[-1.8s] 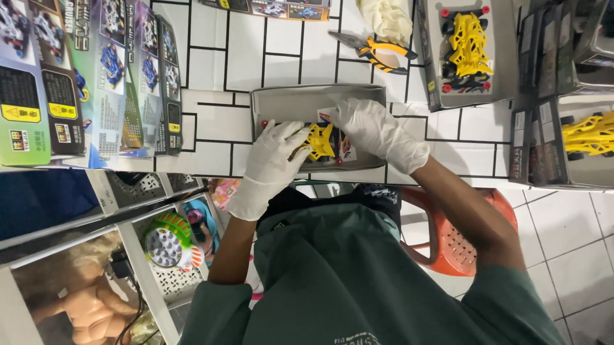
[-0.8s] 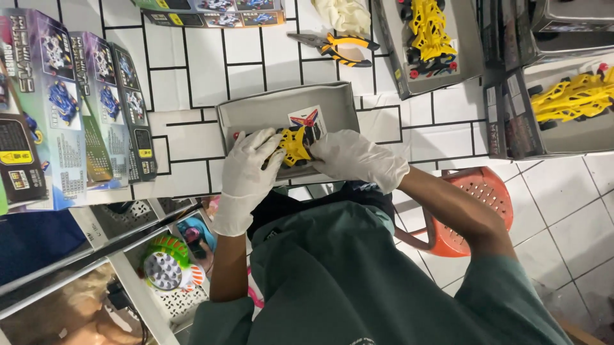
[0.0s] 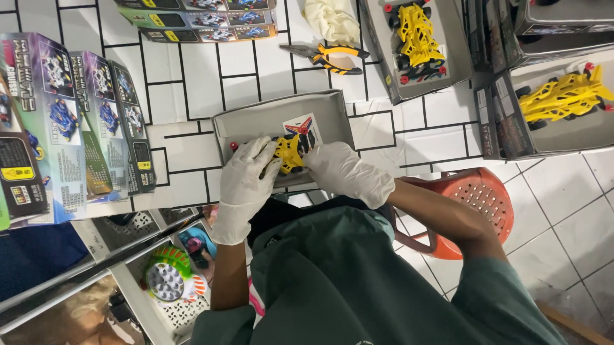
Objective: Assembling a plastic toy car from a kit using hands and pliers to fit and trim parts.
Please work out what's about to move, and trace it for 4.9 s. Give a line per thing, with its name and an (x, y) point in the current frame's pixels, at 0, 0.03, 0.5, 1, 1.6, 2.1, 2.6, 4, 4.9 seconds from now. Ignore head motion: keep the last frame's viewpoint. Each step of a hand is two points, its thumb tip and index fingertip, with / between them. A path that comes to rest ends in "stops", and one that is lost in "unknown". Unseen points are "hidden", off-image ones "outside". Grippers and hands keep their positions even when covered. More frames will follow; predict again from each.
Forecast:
yellow toy car body shell: (287, 152) (286, 152) (286, 154) (285, 153) (286, 156) (286, 157) (275, 161) (277, 151) (283, 146)
black toy car chassis: (299, 149) (299, 149) (300, 153) (298, 152) (298, 156) (300, 157) (278, 165) (275, 139) (283, 133)
left hand: (280, 163)/(276, 145) (280, 163)/(276, 145) (279, 163)/(275, 145) (282, 166)/(275, 145) (282, 171)/(277, 149) (289, 174)/(278, 148) (262, 154)/(257, 128) (288, 169)/(277, 157) (288, 161)/(283, 149)
right hand: (312, 173)/(319, 169) (314, 173)/(320, 170) (319, 155)/(327, 148) (311, 174)/(312, 165) (326, 140)/(320, 131) (309, 138)/(306, 134) (292, 178)/(281, 136) (306, 134)/(306, 135) (297, 132)/(298, 130)

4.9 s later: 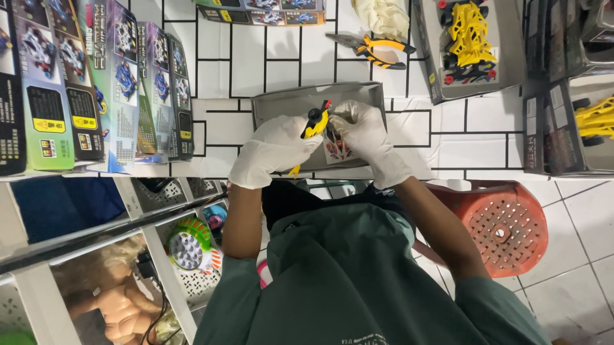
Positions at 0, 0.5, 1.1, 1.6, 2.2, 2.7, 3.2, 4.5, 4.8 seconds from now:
yellow toy car body shell: (315, 128) (314, 132) (316, 137) (299, 125) (295, 119) (278, 116) (281, 120) (287, 126) (291, 131)
black toy car chassis: (316, 117) (316, 122) (318, 128) (286, 102) (271, 95) (242, 99) (247, 104) stops
small red roller: (327, 103) (328, 108) hidden hidden (344, 116) stops
left hand: (317, 144)/(314, 132) (323, 142)/(307, 138) (324, 146)/(309, 145) (314, 118)/(310, 120) (258, 99)/(256, 90) (227, 92)/(251, 89) (258, 108)/(250, 99) (237, 103)/(266, 94) (242, 103)/(266, 98)
right hand: (329, 119)/(330, 118) (331, 103)/(327, 117) (328, 112)/(336, 116) (326, 121)/(331, 113) (298, 160)/(314, 138) (304, 149)/(317, 132) (314, 146)/(314, 145) (306, 163)/(325, 119) (299, 158)/(320, 122)

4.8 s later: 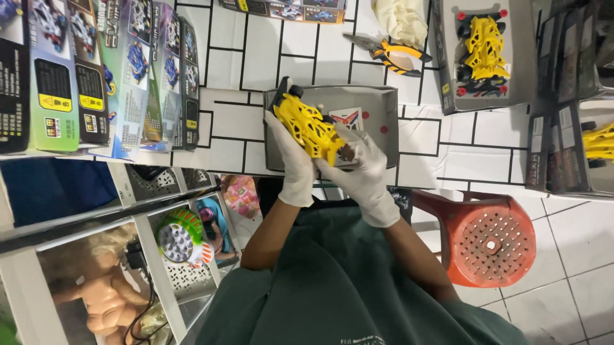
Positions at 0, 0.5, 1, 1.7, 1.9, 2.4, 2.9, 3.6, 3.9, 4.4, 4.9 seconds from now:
yellow toy car body shell: (309, 128) (355, 128) (344, 148) (346, 149) (356, 154) (365, 157) (355, 155) (380, 129) (350, 140) (342, 157) (342, 157)
black toy car chassis: (290, 99) (300, 116) (300, 120) (300, 120) (300, 120) (300, 120) (300, 120) (300, 120) (304, 127) (296, 135) (297, 142)
left hand: (267, 95)/(285, 93) (304, 99)/(277, 83) (353, 160)/(335, 140) (359, 153)/(345, 135) (369, 161)/(357, 139) (377, 164)/(366, 144) (358, 166)/(345, 148) (284, 90)/(269, 77) (283, 108)/(273, 100) (291, 112)/(287, 90) (296, 118)/(295, 104)
right hand: (313, 156)/(338, 122) (369, 150)/(391, 109) (365, 164)/(384, 113) (359, 136)/(366, 144) (369, 144)/(378, 146) (390, 166)/(397, 161) (453, 202)/(475, 192) (379, 124)/(392, 92) (357, 139)/(361, 108) (306, 135)/(303, 128) (312, 136)/(310, 133)

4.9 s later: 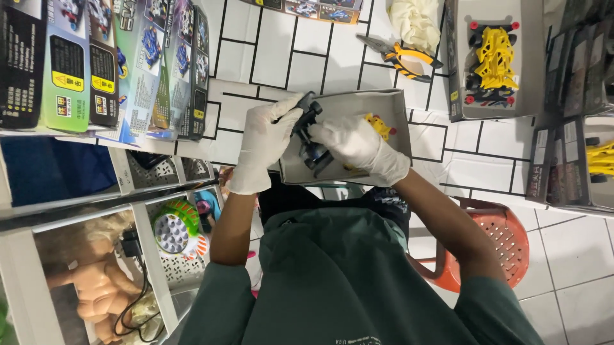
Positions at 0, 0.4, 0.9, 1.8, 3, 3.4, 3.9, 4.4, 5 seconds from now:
black toy tire: hidden hidden hidden (295, 116) (351, 146) (345, 147) (353, 154) (363, 125) (340, 114)
black toy tire: hidden hidden hidden (381, 107) (386, 132) (390, 136) (394, 140) (398, 144) hidden
black wheel on metal axle: hidden hidden (332, 112) (374, 109) (382, 133) (384, 145) (387, 160) (394, 143) hidden
left hand: (306, 113)/(306, 99) (303, 105)/(307, 89) (308, 103)/(307, 86) (318, 110)/(310, 124) (381, 142)/(379, 131) (366, 135)/(365, 128) (368, 140)/(369, 134) (362, 137)/(365, 136) (348, 143)/(348, 118)
right hand: (318, 132)/(317, 130) (316, 133)/(320, 131) (323, 126)/(329, 104) (364, 112)/(370, 100) (379, 138)/(389, 129) (369, 139)/(370, 133) (373, 139)/(375, 136) (378, 129)/(382, 131) (362, 144)/(366, 130)

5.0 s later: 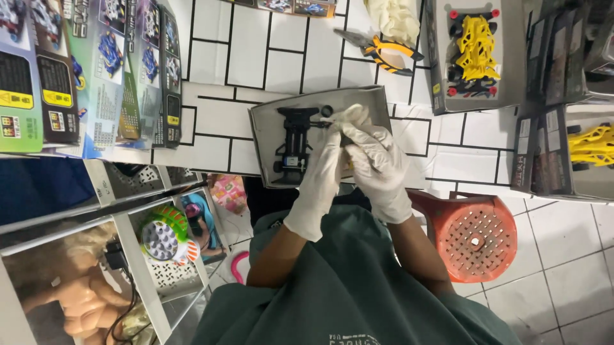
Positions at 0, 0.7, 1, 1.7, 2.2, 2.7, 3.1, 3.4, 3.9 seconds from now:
black toy car chassis: (296, 144) (296, 144) (296, 144) (296, 144) (296, 144) (299, 137) (307, 119) (299, 112) (303, 115)
left hand: (331, 142)/(329, 117) (362, 125)/(358, 119) (356, 122)/(351, 116) (370, 118)/(361, 112) (360, 124)/(350, 96) (300, 146)/(294, 143) (284, 131)/(291, 128) (296, 130)/(298, 133) (312, 133)/(317, 126)
right hand: (344, 144)/(348, 129) (362, 137)/(373, 130) (358, 129)/(366, 133) (343, 131)/(344, 127) (381, 126)/(370, 121) (302, 155)/(306, 137) (314, 127)/(321, 114) (313, 125)/(314, 112) (306, 119)/(315, 109)

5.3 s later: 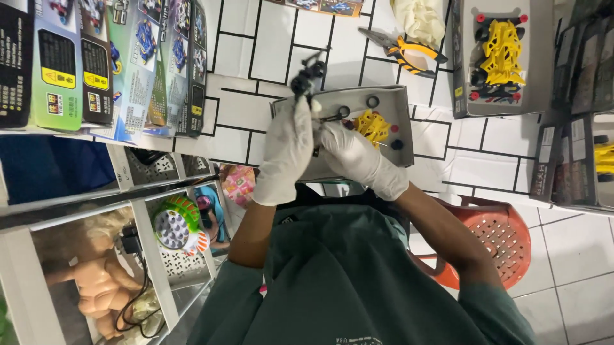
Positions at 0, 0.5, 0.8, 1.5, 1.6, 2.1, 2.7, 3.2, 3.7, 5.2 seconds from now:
black toy car chassis: (308, 91) (293, 95) (293, 101) (327, 116) (326, 116) (306, 113) (322, 139) (281, 133) (335, 158) (328, 129)
left hand: (310, 123)/(308, 99) (282, 90)/(281, 97) (285, 106)/(281, 105) (337, 131)/(337, 112) (332, 130)/(332, 114) (297, 122)/(302, 118) (305, 129)/(306, 125) (271, 105)/(272, 103) (327, 130)/(323, 121) (263, 122)/(275, 108)
right hand: (321, 145)/(313, 132) (308, 136)/(306, 120) (306, 134)/(305, 129) (320, 134)/(320, 135) (322, 132)/(317, 136) (337, 132)/(337, 124) (328, 136)/(335, 120) (382, 102)/(374, 94) (331, 123)/(330, 125) (335, 100)/(326, 102)

